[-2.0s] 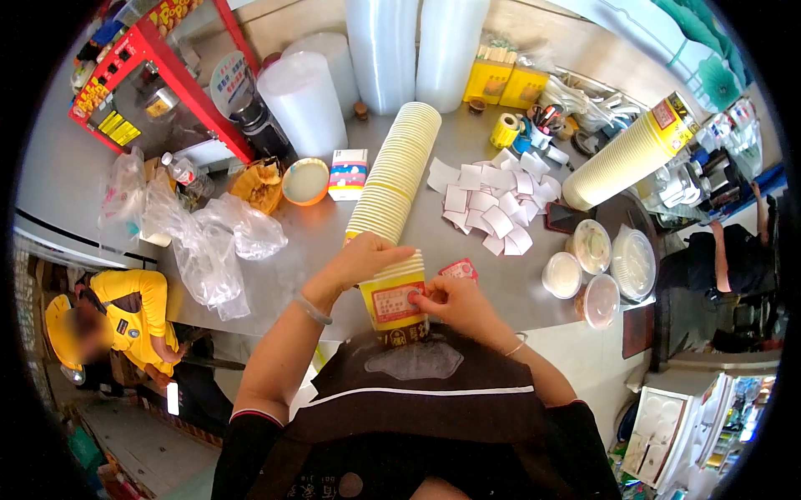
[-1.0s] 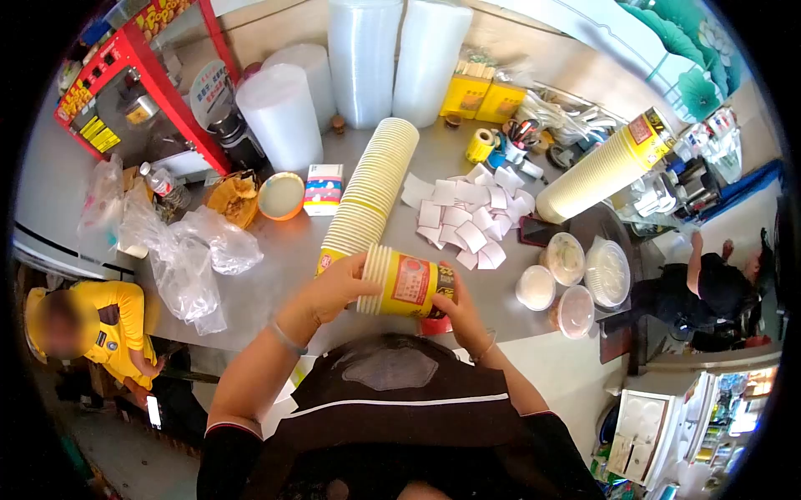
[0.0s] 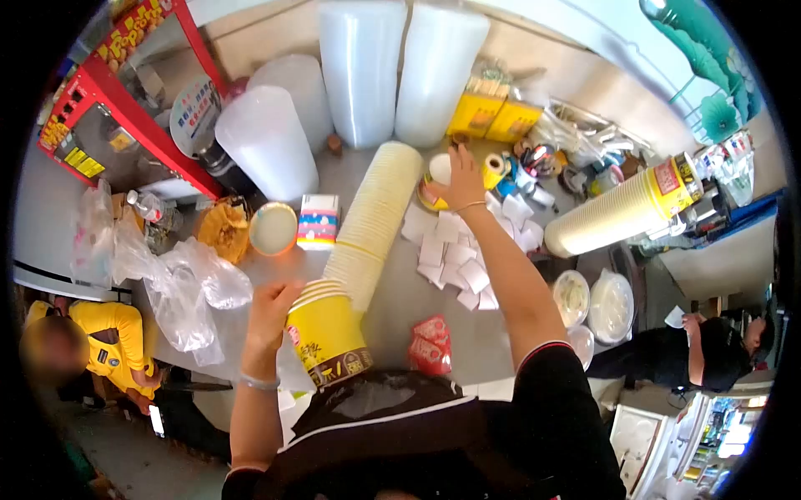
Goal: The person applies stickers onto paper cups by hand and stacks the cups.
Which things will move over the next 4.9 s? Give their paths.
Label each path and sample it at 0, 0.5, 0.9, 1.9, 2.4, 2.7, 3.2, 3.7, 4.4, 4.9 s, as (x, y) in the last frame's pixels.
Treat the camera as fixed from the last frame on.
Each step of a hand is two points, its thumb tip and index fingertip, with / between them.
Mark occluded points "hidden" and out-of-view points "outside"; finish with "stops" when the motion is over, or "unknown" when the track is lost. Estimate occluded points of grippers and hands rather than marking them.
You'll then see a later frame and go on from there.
short stack of yellow paper cups: (327, 332) (371, 385) (371, 404) (372, 409) (368, 422) (365, 427) (327, 367) (348, 359) (359, 363) (357, 347)
red sticker: (424, 245) (431, 201) stops
red sticker: (432, 331) (437, 340) (456, 348) (373, 362) (391, 396) (393, 399) (314, 307) (384, 309) (367, 389) (370, 360)
left hand: (297, 282)/(303, 294) (379, 332)/(380, 346) (372, 339)/(378, 348) (365, 335)/(369, 349) (391, 367)/(395, 353) (390, 372)/(397, 361) (291, 303)/(299, 306) (378, 341)/(377, 336) (305, 299)/(322, 335) (307, 297)/(324, 327)
right hand: (432, 181)/(452, 151) (434, 358)/(443, 343) (457, 339)/(461, 326) (407, 354)/(404, 350) (409, 361)/(407, 354) (407, 369)/(413, 366) (469, 274)/(464, 276) (404, 309)/(399, 308) (390, 387)/(394, 359) (373, 383)/(369, 350)

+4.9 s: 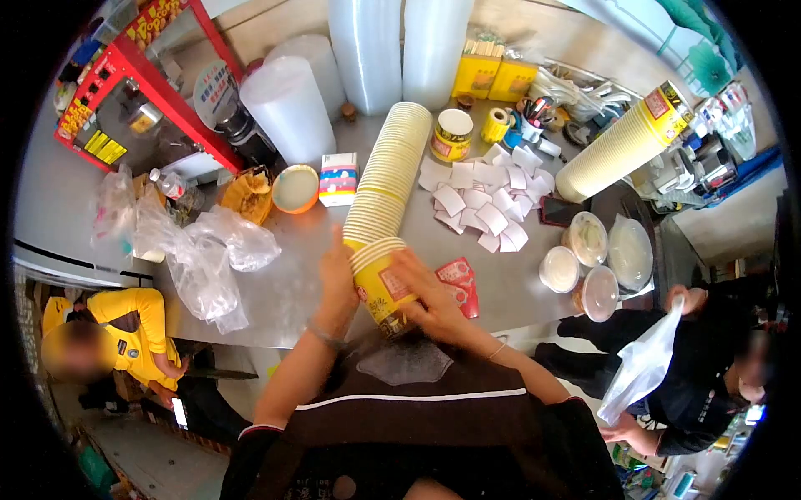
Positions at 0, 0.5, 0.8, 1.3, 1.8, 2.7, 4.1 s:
short stack of yellow paper cups: (383, 275) (399, 251) (398, 237) (331, 233) (360, 279) (384, 315) (400, 326)
yellow paper cup: (389, 292) (430, 261) (433, 247) (465, 108) (455, 134) stops
red sticker: (397, 281) (427, 252) (428, 241) (452, 107) (460, 153) (460, 153) hidden
red sticker: hidden hidden hidden hidden hidden (458, 279) (394, 216)
left hand: (332, 228)/(350, 257) (395, 268)/(398, 242) (393, 245)/(391, 225) (279, 182)/(297, 191) (331, 220)/(333, 239) (361, 242)/(369, 264) (392, 233)/(400, 233)
right hand: (402, 304)/(396, 268) (449, 275)/(461, 240) (443, 266)/(458, 230) (463, 111)/(482, 75) (454, 178)/(464, 159) (464, 299)/(471, 285) (434, 243)/(430, 241)

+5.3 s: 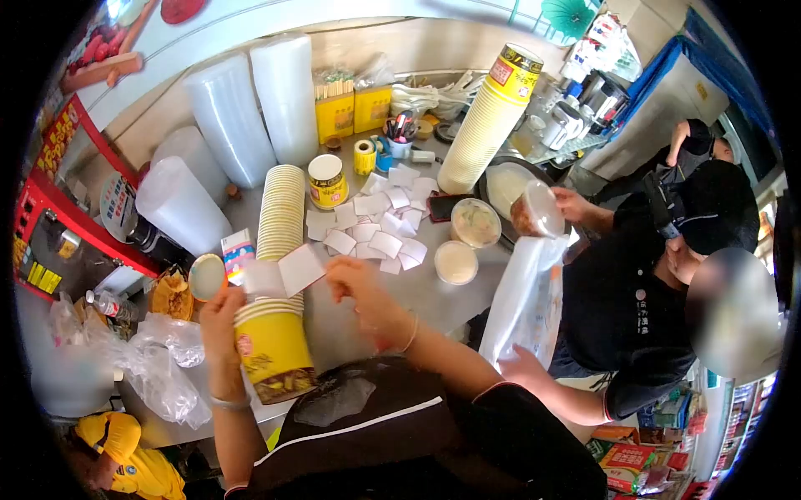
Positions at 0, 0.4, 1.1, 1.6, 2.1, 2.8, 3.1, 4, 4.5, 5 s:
short stack of yellow paper cups: (274, 349) (267, 343) (284, 329) (299, 338) (295, 338) (284, 337) (296, 309) (295, 310) (304, 291) (325, 315)
yellow paper cup: hidden hidden (282, 338) (296, 351) (292, 351) (281, 350) (290, 325) (313, 323) (338, 306) (360, 316)
red sticker: (262, 279) (240, 283) (306, 321) (311, 343) (309, 344) (281, 344) (314, 326) (330, 301) (337, 289) (342, 300)
white sticker backing paper: (300, 269) (337, 217) hidden hidden hidden hidden hidden hidden hidden hidden
left hand: (237, 292)/(243, 295) (223, 302)/(225, 302) (225, 287)/(261, 296) (247, 296)/(275, 311) (242, 296)/(278, 308) (251, 287)/(289, 293) (256, 286)/(293, 291) (245, 287)/(259, 283) (284, 298)/(288, 302) (321, 337)/(320, 315)
right hand: (332, 279)/(331, 283) (348, 220)/(345, 227) (323, 308)/(318, 306) (316, 329)/(320, 330) (313, 330)/(319, 330) (310, 310)/(314, 293) (282, 387)/(273, 365) (317, 348)/(311, 304) (360, 297)/(348, 292) (356, 317)/(364, 285)

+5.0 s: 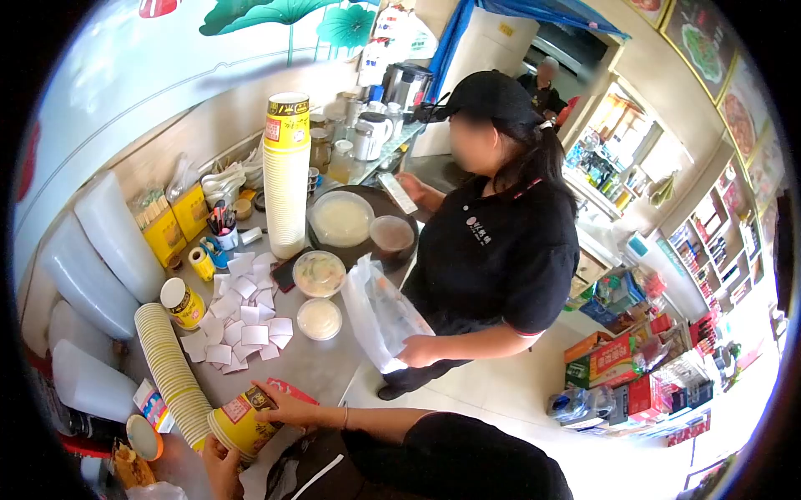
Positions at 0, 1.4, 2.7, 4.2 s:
short stack of yellow paper cups: (230, 429) (189, 486) (262, 479) (246, 499)
yellow paper cup: (252, 417) (179, 305) stops
red sticker: hidden hidden (209, 395) (179, 448)
left hand: (239, 448)/(228, 430) (155, 497)/(161, 485) (211, 426)/(222, 420) (182, 448)/(197, 457)
right hand: (256, 417)/(249, 385) (167, 312)/(161, 278) (241, 416)/(220, 393) (211, 440)/(210, 439)

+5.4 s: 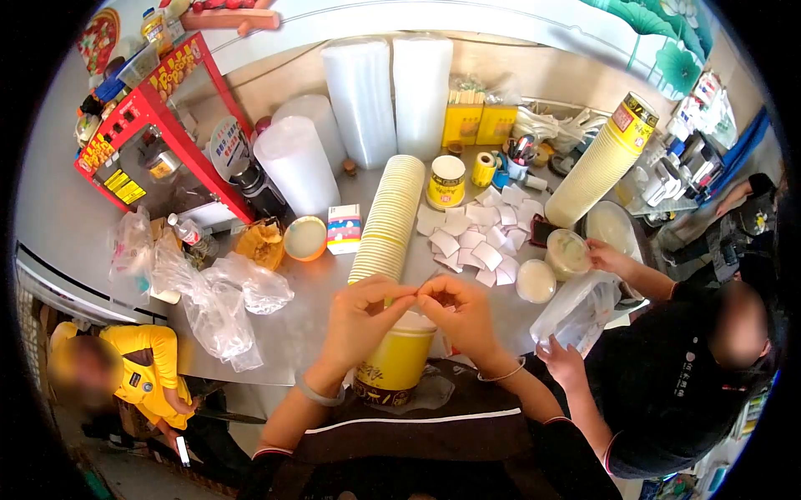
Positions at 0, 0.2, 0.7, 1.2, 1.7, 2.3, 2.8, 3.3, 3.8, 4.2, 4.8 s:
short stack of yellow paper cups: (394, 359) (394, 363) (345, 327) (346, 293) (390, 328) (390, 328) (387, 297) (396, 287) (297, 249) (340, 289) (384, 322)
yellow paper cup: hidden hidden hidden hidden (391, 341) (390, 340) (390, 315) (425, 285) (462, 159) (442, 171) (447, 178)
red sticker: (411, 297) (410, 300) (342, 260) (380, 250) (398, 333) (395, 334) (395, 299) (421, 278) (452, 156) hidden hidden
left hand: (409, 301)/(410, 288) (411, 305)/(412, 293) (328, 265)/(338, 267) (366, 268)/(363, 264) (359, 269)/(364, 302) (360, 271)/(362, 305) (351, 264)/(362, 295) (390, 294)/(397, 296) (251, 244)/(264, 239) (301, 248)/(317, 255) (352, 273)/(367, 281)
right hand: (421, 299)/(419, 293) (422, 304)/(423, 296) (465, 270)/(462, 275) (393, 258)/(385, 262) (418, 332)/(413, 329) (407, 329)/(412, 329) (389, 356)/(373, 318) (448, 285)/(447, 260) (471, 173)/(499, 137) (432, 174)/(446, 144) (462, 318)/(461, 299)

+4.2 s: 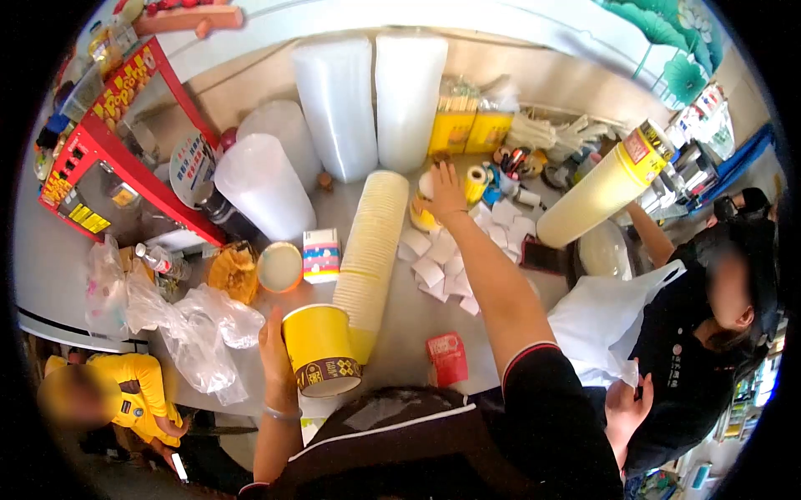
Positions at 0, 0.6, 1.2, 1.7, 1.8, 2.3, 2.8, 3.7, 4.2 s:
short stack of yellow paper cups: (320, 350) (369, 381) (356, 402) (378, 413) (380, 410) (373, 414) (359, 420) (380, 435) (384, 423)
red sticker: hidden (442, 348) (443, 338) (403, 351) (385, 344) (352, 340) (393, 364) (389, 379) (384, 373)
left hand: (275, 308)/(292, 314) (332, 333)/(349, 339) (314, 360)/(331, 370) (384, 347)/(398, 353) (370, 341)/(386, 344) (336, 340)/(356, 343) (356, 371)/(357, 356) (385, 383)/(386, 370) (365, 362)/(368, 361)
right hand: (417, 198)/(434, 163) (447, 350)/(447, 332) (442, 342)/(446, 326) (396, 349)/(390, 320) (403, 332)/(397, 308) (398, 359)/(393, 352) (403, 347)/(401, 344) (401, 378)/(400, 377) (401, 375)/(403, 375)

